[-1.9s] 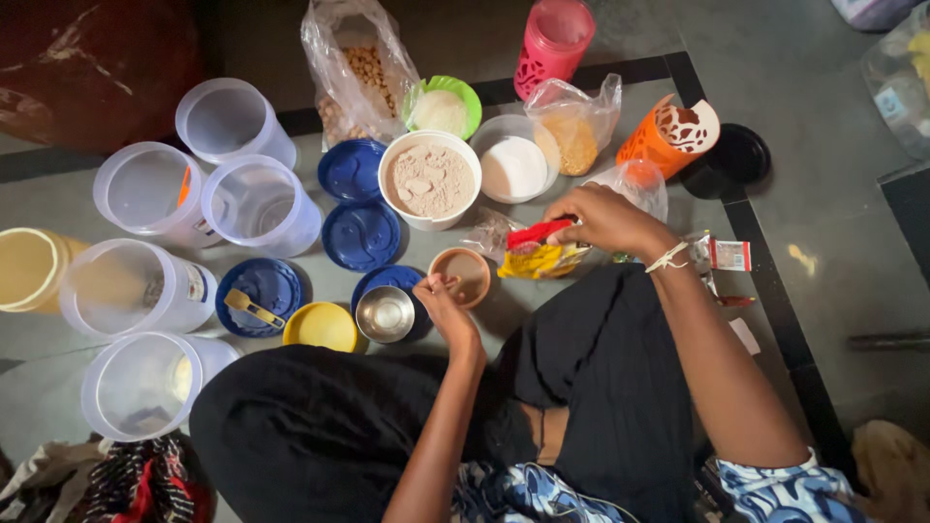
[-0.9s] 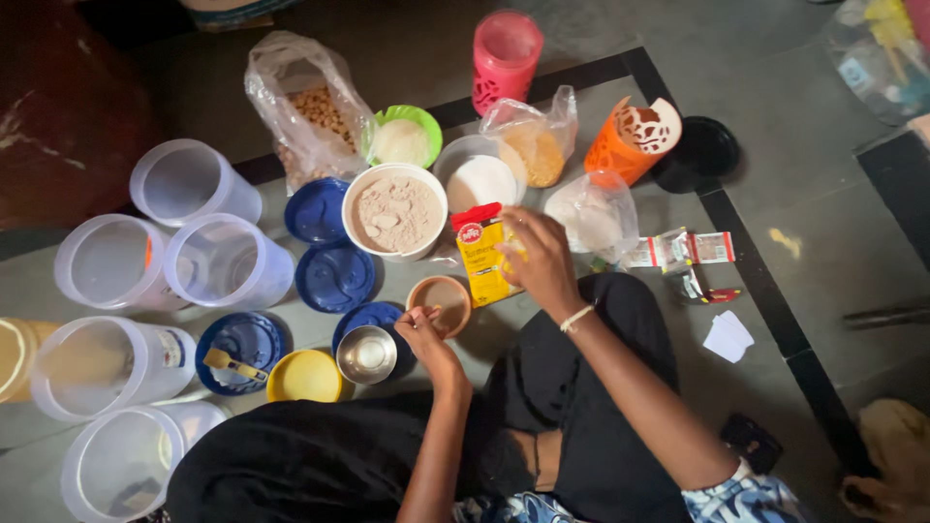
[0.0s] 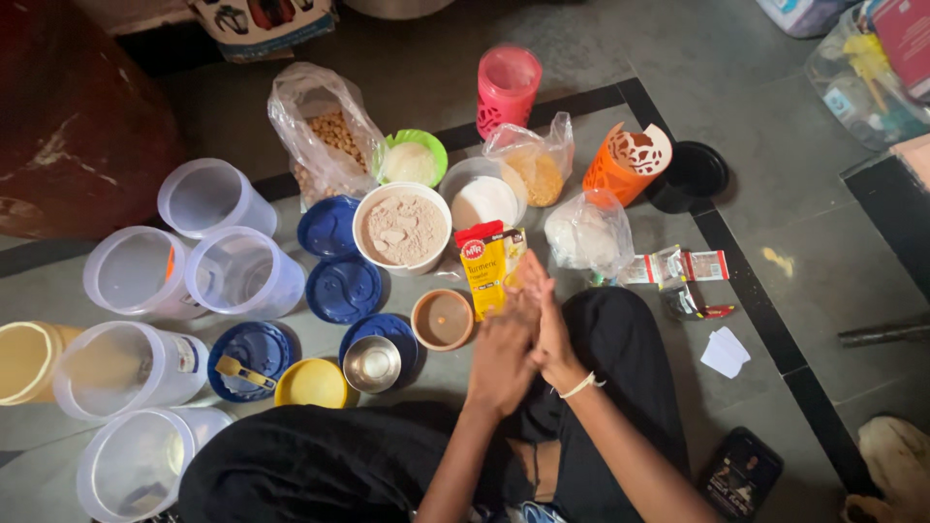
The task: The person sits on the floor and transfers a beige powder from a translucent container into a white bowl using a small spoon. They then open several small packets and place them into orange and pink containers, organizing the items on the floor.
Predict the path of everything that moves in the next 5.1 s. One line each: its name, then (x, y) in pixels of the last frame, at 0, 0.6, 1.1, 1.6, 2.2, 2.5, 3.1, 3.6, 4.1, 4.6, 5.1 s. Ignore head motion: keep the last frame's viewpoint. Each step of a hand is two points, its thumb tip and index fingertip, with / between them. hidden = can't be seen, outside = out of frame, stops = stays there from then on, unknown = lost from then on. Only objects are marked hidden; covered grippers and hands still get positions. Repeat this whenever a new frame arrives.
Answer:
pink cutout-pattern container: (507, 93) (512, 110) (505, 110) (489, 245) (472, 320) (429, 351) (288, 358) (340, 352) (405, 355) (446, 344) (430, 327)
round pink lid: (510, 70) (517, 87) (507, 87) (528, 242) (545, 311) (603, 349) (539, 343) (451, 393) (460, 411) (453, 413) (443, 418)
left hand: (544, 343)/(527, 296) (515, 321)/(481, 290) (507, 319)/(487, 289) (464, 332)/(418, 283) (406, 323)/(439, 289) (395, 326)/(433, 290) (293, 348)/(331, 287) (314, 338)/(358, 281) (329, 340)/(380, 282) (362, 335)/(412, 281) (358, 326)/(404, 283)
right hand: (558, 280)/(534, 250) (509, 123)/(530, 55) (495, 125)/(499, 57) (500, 294)/(510, 195) (537, 367)/(540, 246) (601, 393)/(598, 295) (557, 338)/(551, 325) (474, 387)/(451, 357) (478, 388)/(469, 365) (412, 453)/(421, 403) (498, 389)/(496, 349)

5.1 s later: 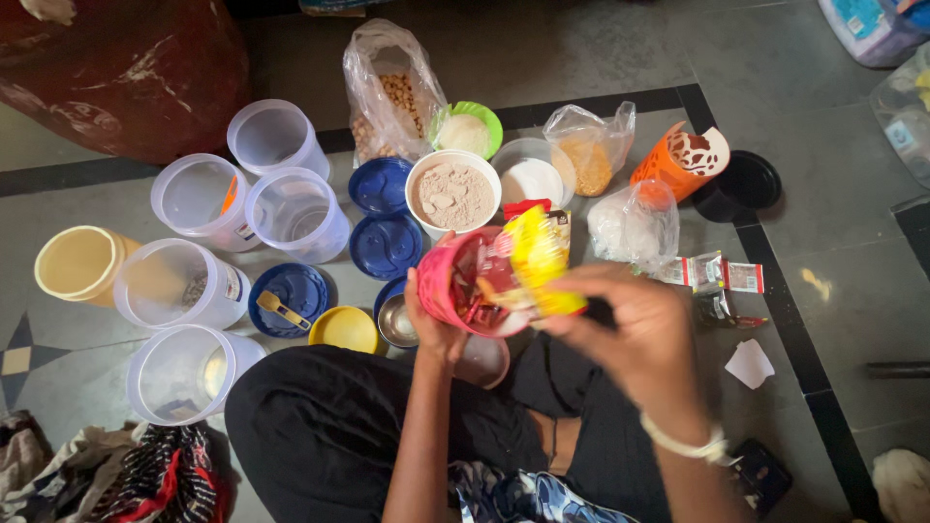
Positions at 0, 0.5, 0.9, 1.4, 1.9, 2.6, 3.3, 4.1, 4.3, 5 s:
pink cutout-pattern container: (472, 282) (452, 338) (491, 339) (434, 302) (475, 310) (501, 304) (439, 285) (467, 330) (470, 326) (493, 315)
small maroon and yellow masala packet: (532, 266) (592, 259) (542, 243) (558, 246) (543, 295) (543, 295) (543, 295) (543, 295) (543, 295) hidden
red sambar powder packet: hidden hidden hidden hidden hidden hidden (564, 240) (532, 232) (537, 228) hidden
left hand: (410, 269)/(454, 238) (410, 298)/(473, 273) (449, 283)/(511, 273) (423, 271)/(463, 237) (421, 268)/(479, 237) (449, 271)/(496, 252) (403, 276)/(437, 243) (411, 293)/(472, 262) (411, 288)/(475, 256) (433, 271)/(498, 246)
right hand: (555, 325)/(556, 291) (597, 231)/(616, 219) (536, 276)/(541, 247) (586, 269)/(576, 218) (570, 265)/(570, 238) (529, 308)/(519, 306) (582, 259)/(586, 213) (541, 249)/(554, 201) (549, 248)/(564, 200) (548, 302)/(540, 281)

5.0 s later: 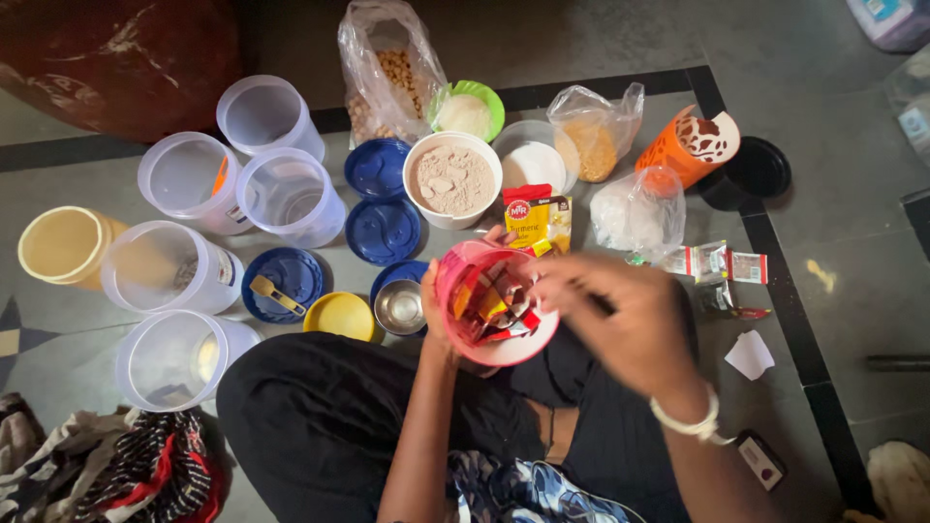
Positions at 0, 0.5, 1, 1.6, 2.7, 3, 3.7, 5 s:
pink cutout-pattern container: (493, 302) (469, 260) (471, 285) (499, 290) (480, 274) (459, 264) (500, 286) (471, 265)
orange-red spice packet: hidden (551, 253) (570, 245) hidden hidden hidden hidden (557, 273)
large maroon and yellow garam masala packet: hidden hidden hidden hidden (611, 253) (565, 257) hidden (525, 273)
green biryani masala packet: hidden hidden hidden hidden (493, 271) (477, 262) hidden (620, 247)
small round cream lid: hidden hidden hidden hidden hidden (441, 281) hidden (463, 278)
left hand: (432, 256)/(499, 231) (408, 257)/(447, 232) (402, 259)/(460, 223) (430, 259)/(477, 222) (406, 260)/(457, 223) (390, 261)/(435, 227) (434, 266)/(467, 227) (399, 257)/(448, 221)
right hand: (551, 292)/(543, 271) (561, 284)/(579, 260) (584, 242)/(603, 197) (532, 305)/(527, 290) (639, 247)/(655, 200) (591, 242)/(593, 203) (537, 305)/(530, 282) (615, 287)/(629, 235)

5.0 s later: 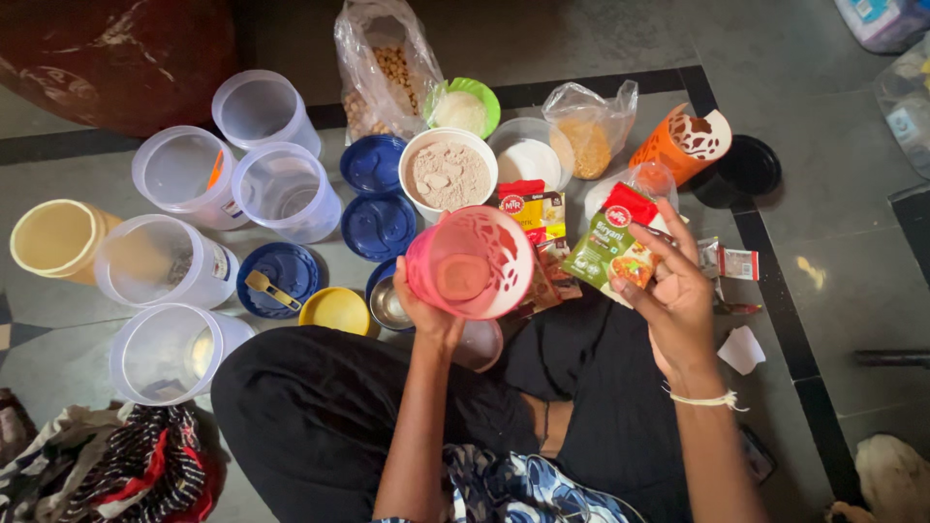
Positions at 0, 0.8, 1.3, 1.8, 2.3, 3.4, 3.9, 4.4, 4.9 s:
pink cutout-pattern container: (469, 263) (507, 297) (463, 286) (450, 285) (484, 273) (573, 75) (533, 74) (543, 82) (543, 82)
green biryani masala packet: (618, 244) (555, 283) (521, 304) (521, 304) (521, 304) (521, 304) (521, 304) (521, 304) (518, 261)
small round cream lid: (462, 276) (551, 246) (633, 218) (543, 229) stops
left hand: (398, 255)/(447, 219) (438, 268)/(483, 229) (392, 258)/(450, 212) (396, 262)/(451, 217) (415, 261)/(448, 223) (350, 277)/(356, 236) (377, 265)/(379, 229) (402, 256)/(402, 241) (488, 270)/(472, 257)
right hand: (613, 284)/(627, 232) (516, 323)/(501, 301) (650, 273)/(642, 231) (550, 254)/(548, 229) (526, 338)/(538, 294) (627, 105)/(620, 107) (529, 85)/(534, 77) (538, 194)/(546, 190) (544, 245)/(539, 249)

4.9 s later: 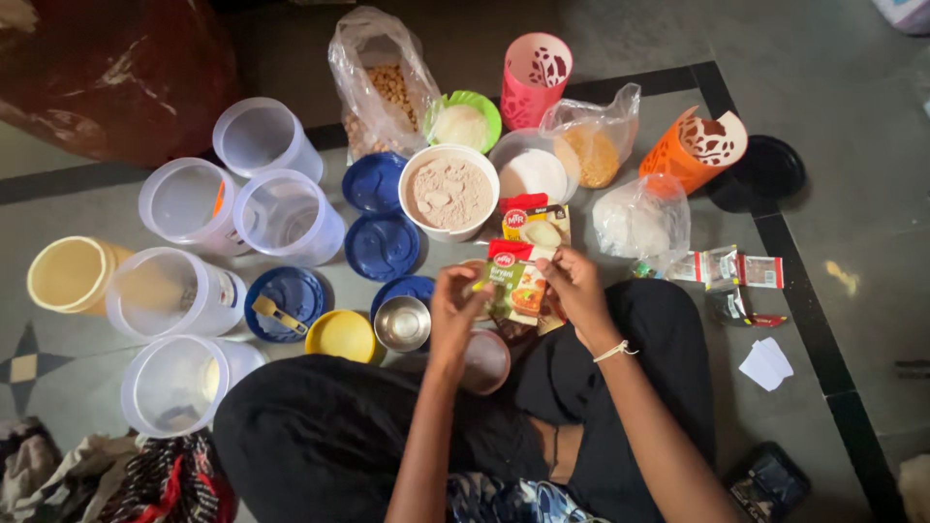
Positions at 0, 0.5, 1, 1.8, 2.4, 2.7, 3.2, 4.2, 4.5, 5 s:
orange-red spice packet: (553, 290) (553, 290) (553, 290) (553, 290) (553, 290) (553, 290) (553, 290) (553, 290) (546, 303) (534, 323)
large maroon and yellow garam masala packet: (517, 299) (521, 307) (529, 312) (530, 291) (632, 289) (632, 293) (633, 294) (501, 283) (452, 269) (442, 272)
green biryani masala packet: (514, 282) (461, 283) (416, 325) (411, 315) (411, 310) (412, 310) (414, 309) (470, 315) (439, 294) (431, 296)
left hand: (485, 291)/(469, 280) (451, 282)/(430, 247) (384, 312)/(470, 273) (390, 304)/(438, 269) (384, 298)/(426, 261) (387, 296)/(429, 262) (393, 300)/(430, 263) (452, 294)/(467, 283) (409, 288)/(423, 270) (400, 290)/(412, 271)
right hand: (541, 264)/(538, 267) (539, 292)/(547, 276) (544, 294)/(550, 281) (554, 278)/(553, 277) (599, 258)/(596, 274) (596, 261)/(595, 279) (601, 261)/(596, 280) (583, 255)/(576, 255) (530, 327)/(540, 278) (539, 312)/(534, 294)

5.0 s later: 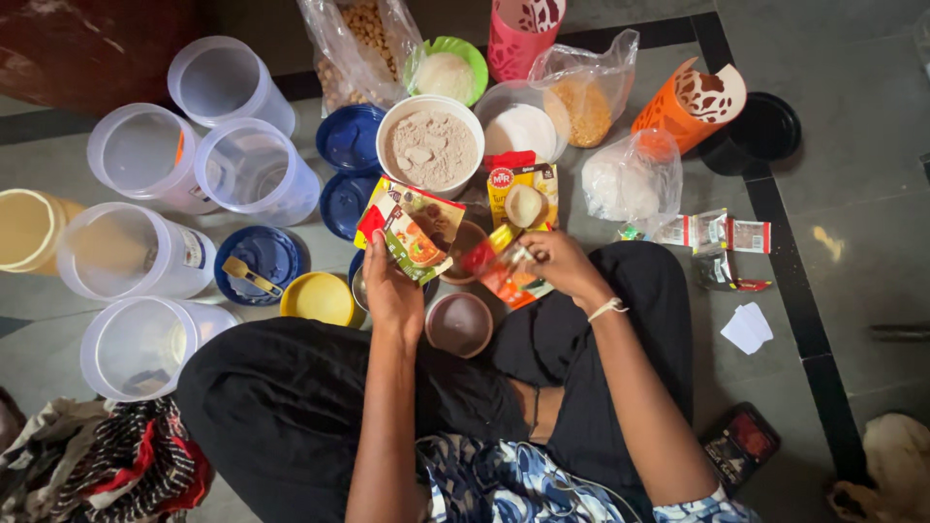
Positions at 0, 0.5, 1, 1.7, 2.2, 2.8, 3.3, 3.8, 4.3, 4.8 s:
red sambar powder packet: (481, 260) (481, 260) (481, 260) (481, 260) (481, 260) (481, 260) (496, 263) (508, 265) (509, 264) (613, 245)
orange-red spice packet: (514, 273) (611, 258) (616, 257) (495, 210) (491, 229) (422, 256) (353, 262) (363, 265) (378, 262) (395, 269)
large maroon and yellow garam masala packet: (417, 215) (420, 214) (425, 214) (453, 217) (441, 211) (391, 213) (312, 220) (326, 218) (344, 215) (358, 217)
green biryani masala packet: (405, 241) (407, 239) (411, 239) (487, 264) (469, 261) (380, 242) (303, 255) (314, 250) (331, 246) (349, 246)
small round cream lid: (525, 206) (525, 206) (525, 206) (525, 206) (525, 206) (526, 199) (452, 247) stops
left hand: (373, 234)/(386, 215) (373, 233)/(388, 215) (378, 234)/(390, 215) (464, 248)/(474, 231) (450, 237)/(449, 219) (351, 241)/(356, 226) (273, 266)/(273, 251) (281, 260)/(285, 247) (300, 251)/(305, 240) (318, 245)/(321, 235)
right hand: (520, 263)/(516, 245) (597, 217)/(598, 243) (599, 218)/(600, 245) (521, 233)/(527, 217) (500, 240)/(499, 225) (520, 223)/(522, 208) (463, 271)/(459, 256) (534, 236)/(532, 217) (504, 281)/(519, 216) (587, 197)/(580, 217)

